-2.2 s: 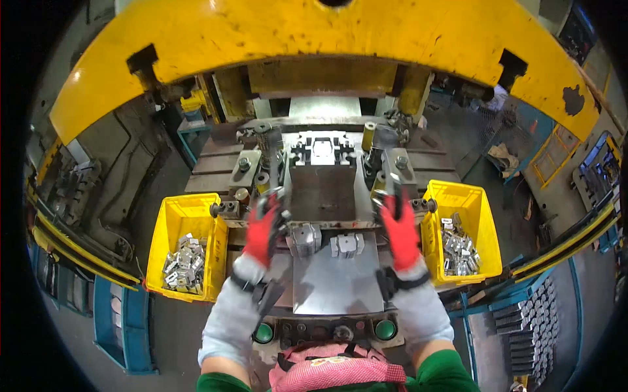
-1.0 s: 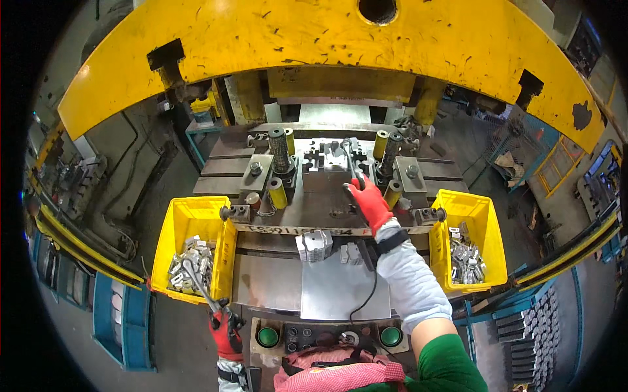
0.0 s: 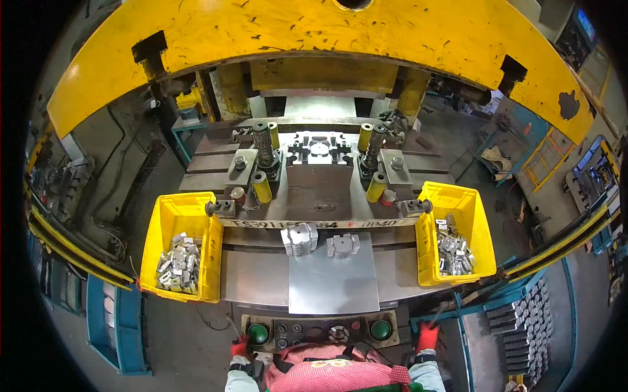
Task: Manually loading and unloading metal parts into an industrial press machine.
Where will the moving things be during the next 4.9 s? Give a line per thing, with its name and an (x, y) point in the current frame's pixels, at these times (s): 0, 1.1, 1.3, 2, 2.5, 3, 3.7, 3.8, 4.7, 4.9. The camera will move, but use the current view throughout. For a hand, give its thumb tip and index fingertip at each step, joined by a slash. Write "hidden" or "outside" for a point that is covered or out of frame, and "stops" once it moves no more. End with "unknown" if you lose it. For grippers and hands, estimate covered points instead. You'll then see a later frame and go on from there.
metal pickup tool: (234, 328) (228, 321) (231, 317) (252, 217) (253, 163) (182, 285) (191, 286) (194, 283) (180, 319) (180, 328)
metal pickup tool: (437, 314) (399, 317) (403, 314) (396, 194) (383, 178) (441, 259) (347, 179) (335, 162) (328, 160) (325, 157)
flat notched metal blank: (342, 243) (342, 243) (342, 243) (342, 243) (342, 243) (342, 243) (335, 158) (324, 141) (316, 148) (316, 146)
left hand: (247, 336)/(244, 339) (254, 331)/(236, 329) (255, 330)/(234, 327) (259, 251)/(254, 236) (264, 200)/(264, 195) (186, 300)/(198, 305) (215, 313)/(210, 302) (217, 314)/(211, 303) (201, 330)/(200, 328) (202, 336)/(201, 337)
right hand: (422, 321)/(433, 319) (381, 330)/(401, 324) (383, 327)/(400, 322) (396, 237)/(408, 217) (378, 203)/(387, 189) (427, 283)/(433, 277) (346, 215)/(352, 200) (332, 189)/(339, 181) (333, 189)/(340, 177) (327, 177)/(335, 173)

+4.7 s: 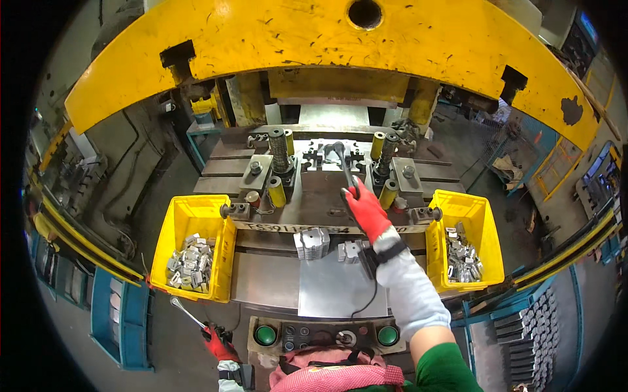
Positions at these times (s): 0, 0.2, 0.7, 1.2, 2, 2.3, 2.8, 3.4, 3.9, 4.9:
metal pickup tool: (190, 316) (189, 324) (240, 329) (237, 329) (237, 325) (221, 333) (322, 166) (186, 267) (216, 268) (197, 322)
metal pickup tool: (344, 167) (342, 164) (472, 306) (407, 320) (409, 321) (438, 323) (353, 165) (471, 260) (371, 261) (447, 225)
flat notched metal blank: (350, 250) (350, 250) (350, 250) (350, 250) (350, 250) (350, 250) (350, 250) (350, 250) (357, 245) (332, 155)
left hand: (211, 327)/(209, 325) (211, 333)/(210, 334) (255, 339)/(247, 340) (260, 339)/(238, 336) (261, 335)/(248, 334) (237, 338)/(241, 341) (319, 188)/(320, 189) (195, 287)/(199, 285) (227, 298)/(227, 290) (214, 332)/(214, 335)
right hand: (349, 194)/(356, 183) (343, 182)/(351, 180) (448, 312)/(458, 312) (389, 335)/(408, 329) (391, 335)/(407, 331) (427, 330)/(428, 329) (358, 194)/(364, 180) (454, 285)/(464, 276) (377, 287)/(381, 271) (423, 254)/(437, 242)

